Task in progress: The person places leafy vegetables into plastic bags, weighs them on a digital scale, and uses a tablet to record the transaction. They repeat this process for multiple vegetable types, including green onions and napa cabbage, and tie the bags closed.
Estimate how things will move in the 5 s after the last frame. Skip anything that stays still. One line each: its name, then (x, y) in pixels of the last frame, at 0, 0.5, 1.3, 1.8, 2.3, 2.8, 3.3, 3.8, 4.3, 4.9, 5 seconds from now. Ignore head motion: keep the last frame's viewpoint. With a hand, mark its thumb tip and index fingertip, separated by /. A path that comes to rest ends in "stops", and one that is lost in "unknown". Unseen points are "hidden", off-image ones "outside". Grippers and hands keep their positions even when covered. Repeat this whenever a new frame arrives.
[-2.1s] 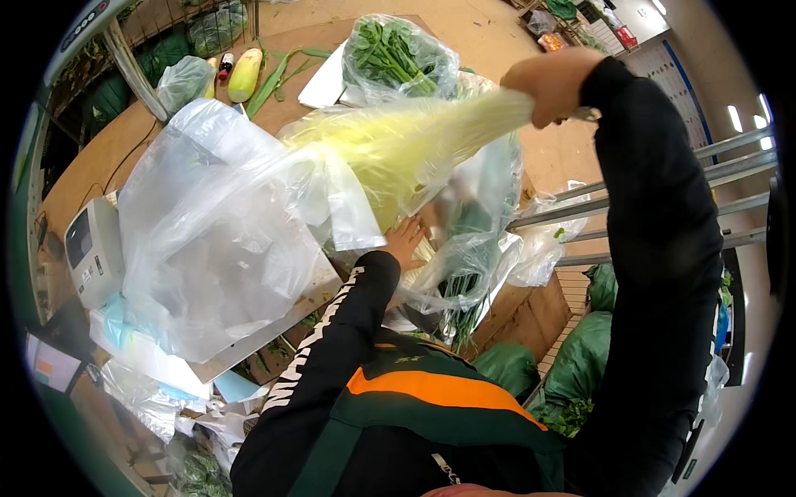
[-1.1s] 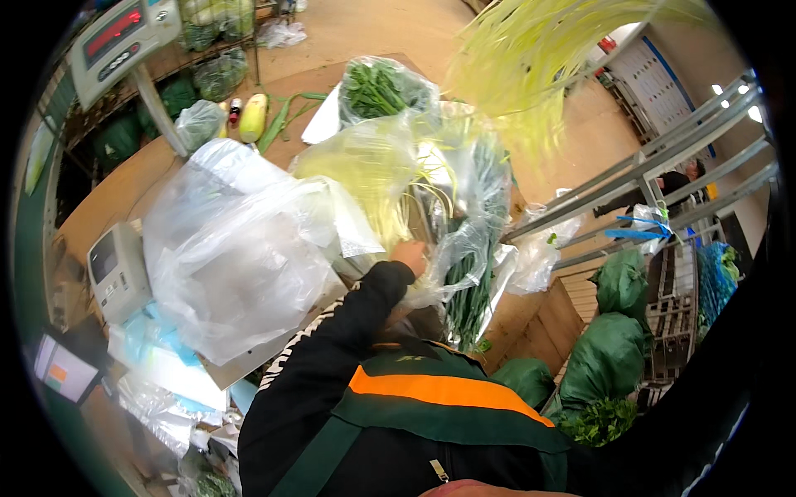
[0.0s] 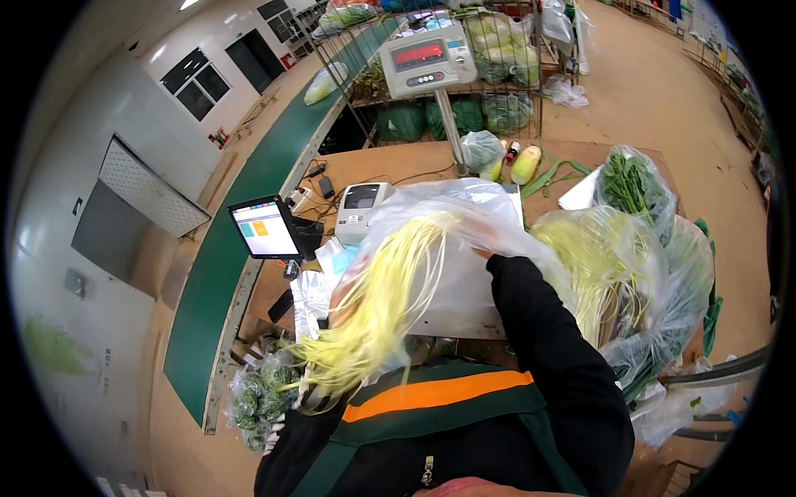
bunch of yellow chives: (392, 280) (461, 259) stops
translucent white plastic bag: (466, 236) (414, 282) (400, 266) (410, 277) (447, 266) (463, 264) stops
left hand: (341, 279)/(358, 271) (307, 326)/(330, 322) (312, 354)/(309, 328) (360, 306)/(373, 304) (340, 281)/(356, 272) (282, 254)/(269, 249) (284, 247)/(267, 242) (277, 247)/(261, 242) (257, 234)/(245, 229) (295, 255)/(295, 251) (311, 275)/(319, 270)
right hand: (460, 230)/(460, 216) (497, 210)/(500, 205) (464, 85)/(469, 55) (489, 278)/(477, 224) (579, 254)/(575, 246) (578, 159)/(591, 147) (500, 49)/(515, 31) (506, 63)/(509, 44) (490, 66)/(504, 50) (481, 70)/(495, 53) (479, 72)/(492, 53)

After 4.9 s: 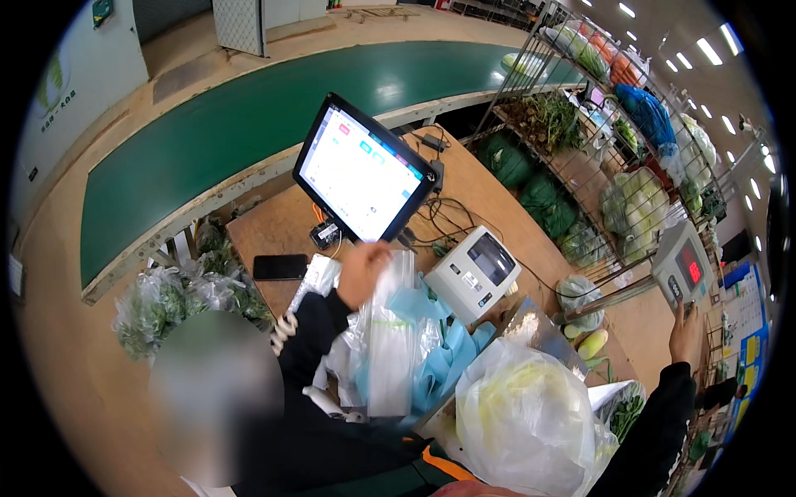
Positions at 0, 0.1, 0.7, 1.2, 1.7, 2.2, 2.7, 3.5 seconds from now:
bunch of yellow chives: (512, 400) (512, 400) (512, 400) (512, 400) (519, 397) (544, 412) (521, 409) (521, 409)
translucent white plastic bag: (525, 416) (525, 416) (536, 420) (553, 444) (561, 447) (572, 445) (558, 425) (582, 435)
left hand: (386, 262)/(389, 255) (418, 348)/(427, 341) (513, 486)/(515, 478) (561, 496)/(593, 428) (542, 492)/(541, 495) (556, 434)/(538, 454) (493, 366)/(489, 374) (489, 351)/(487, 348)
right hand: (682, 308)/(693, 304) (680, 308)/(693, 302) (577, 481)/(596, 468) (577, 494)/(580, 484) outside/(556, 483) (571, 482)/(567, 476) (535, 481)/(534, 482) (527, 493)/(537, 489)

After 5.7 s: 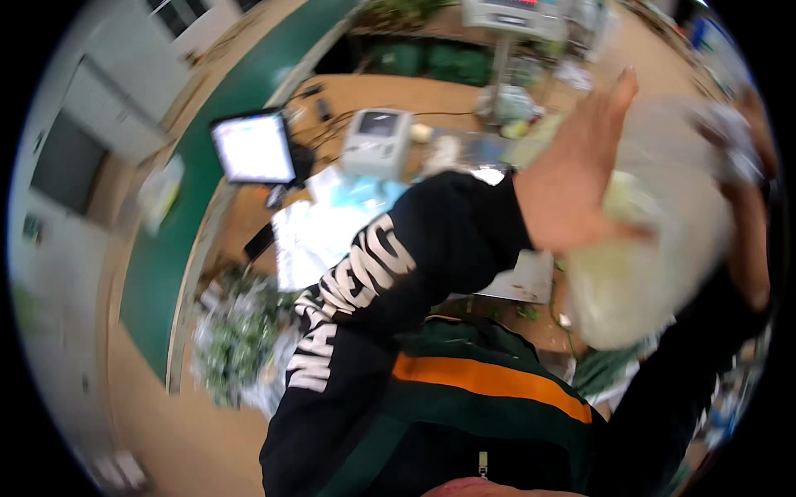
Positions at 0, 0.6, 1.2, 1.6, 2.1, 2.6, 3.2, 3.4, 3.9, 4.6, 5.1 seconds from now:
clear bag of yellow chives: hidden (474, 333) (531, 300) (509, 278) (520, 365) hidden hidden hidden hidden hidden hidden
cleaver with wooden handle: hidden (641, 271) (641, 271) (641, 271) (641, 271) (641, 271) (641, 271) (641, 271) (644, 274) (587, 248) (610, 246)
clear bag of green onions: (657, 281) (657, 281) (657, 281) (657, 281) (657, 281) (657, 281) (657, 281) (657, 281) (657, 281) (657, 281) (683, 286)
left hand: (617, 231)/(614, 112) (563, 235)/(578, 211) (527, 236)/(535, 240) (458, 142)/(452, 161) (523, 312)/(552, 299) (638, 483)/(679, 457) (607, 408)/(622, 398) (574, 403)/(586, 398) (486, 338)/(492, 336) (565, 299)/(565, 299) (610, 297)/(610, 296)

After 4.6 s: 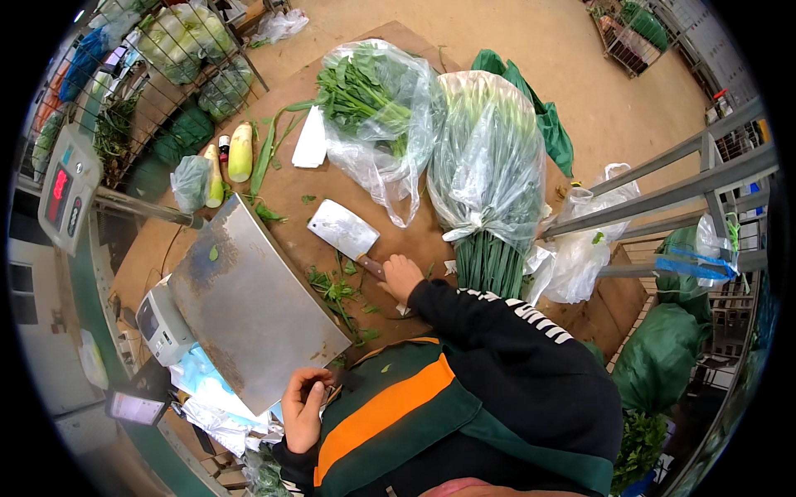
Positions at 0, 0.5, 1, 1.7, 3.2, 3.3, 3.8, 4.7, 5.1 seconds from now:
left hand: (320, 383)/(325, 375) (379, 312)/(381, 306) (465, 222)/(473, 212) (463, 212)/(461, 211) (440, 212)/(445, 197) (435, 209)/(437, 195) (450, 216)/(449, 203) (449, 212)/(449, 211) (457, 222)/(439, 203)
right hand: (383, 281)/(391, 271) (479, 226)/(484, 213) (488, 229)/(494, 227) (470, 237)/(479, 234) (462, 255)/(471, 249) (453, 266)/(462, 257) (469, 240)/(476, 235) (477, 280)/(486, 276) (515, 218)/(519, 203)

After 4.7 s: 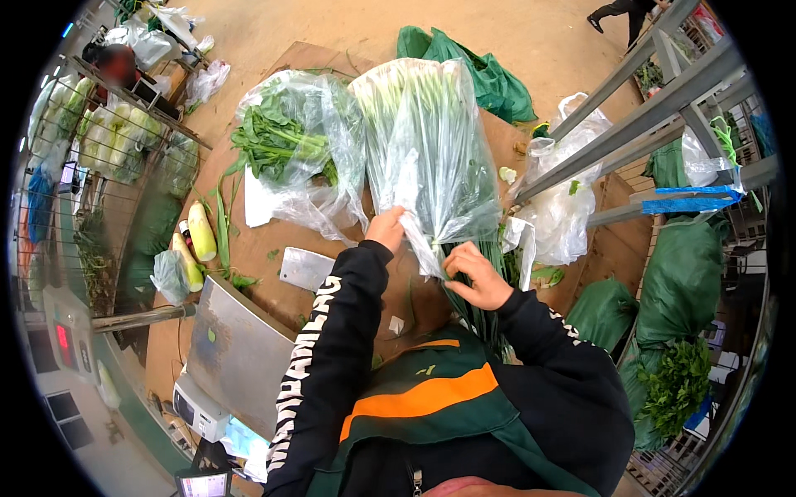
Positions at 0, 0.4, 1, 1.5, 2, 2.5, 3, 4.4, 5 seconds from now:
clear bag of green onions: (429, 162) (435, 163) (283, 263) (301, 317) (167, 336) (276, 266) (260, 277) (213, 492) (213, 492)
translucent white plastic bag: hidden hidden hidden hidden hidden hidden hidden (342, 459) (380, 449)
left hand: (406, 220)/(407, 218) (407, 235)/(382, 222) (398, 250)/(386, 265) (410, 314)/(374, 323) (267, 372)/(256, 375) (355, 299)/(314, 292) (200, 257)/(205, 261) (344, 460)/(341, 464) (401, 465)/(406, 463)
right hand: (449, 286)/(456, 280) (476, 202)/(474, 186) (593, 111)/(587, 99) (720, 180)/(701, 163) outside (428, 46)/(427, 61) (294, 147)/(277, 134) (240, 414)/(236, 413) (249, 479)/(244, 476)

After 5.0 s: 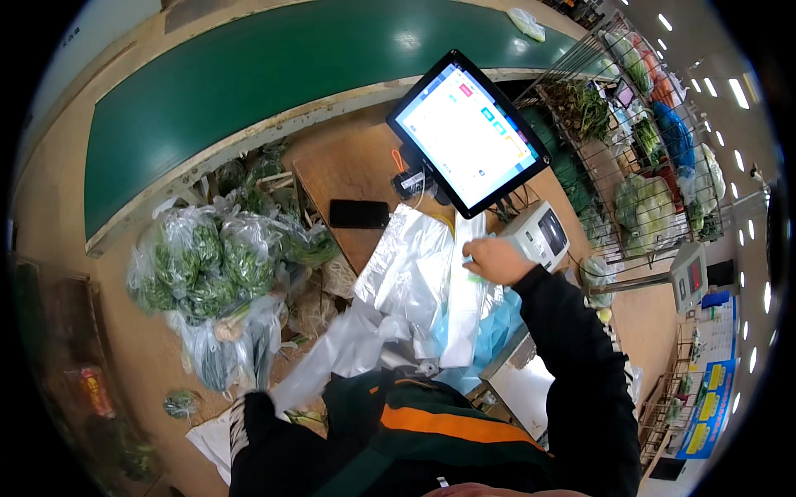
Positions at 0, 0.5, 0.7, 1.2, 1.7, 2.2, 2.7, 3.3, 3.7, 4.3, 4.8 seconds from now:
translucent white plastic bag: (326, 358) (285, 381) (292, 338) (283, 327) (292, 334) (301, 339) (324, 256) (230, 313) (241, 348) (302, 294) (420, 316)
left hand: (296, 375)/(289, 374) (314, 400)/(311, 400) (312, 365)/(311, 372) (303, 356)/(293, 357) (314, 368)/(307, 358) (304, 364)/(302, 361) (351, 317)/(348, 307) (118, 372)/(116, 360) (194, 336)/(177, 322) (285, 326)/(244, 290) (305, 326)/(319, 299)
right hand: (471, 268)/(475, 258) (462, 172)/(473, 150) (486, 183)/(512, 155) (489, 188)/(504, 162) (429, 154)/(438, 124) (433, 111)/(453, 83) (367, 290)/(365, 282) (415, 188)/(429, 160) (391, 183)/(400, 176) outside (518, 331)/(518, 320)

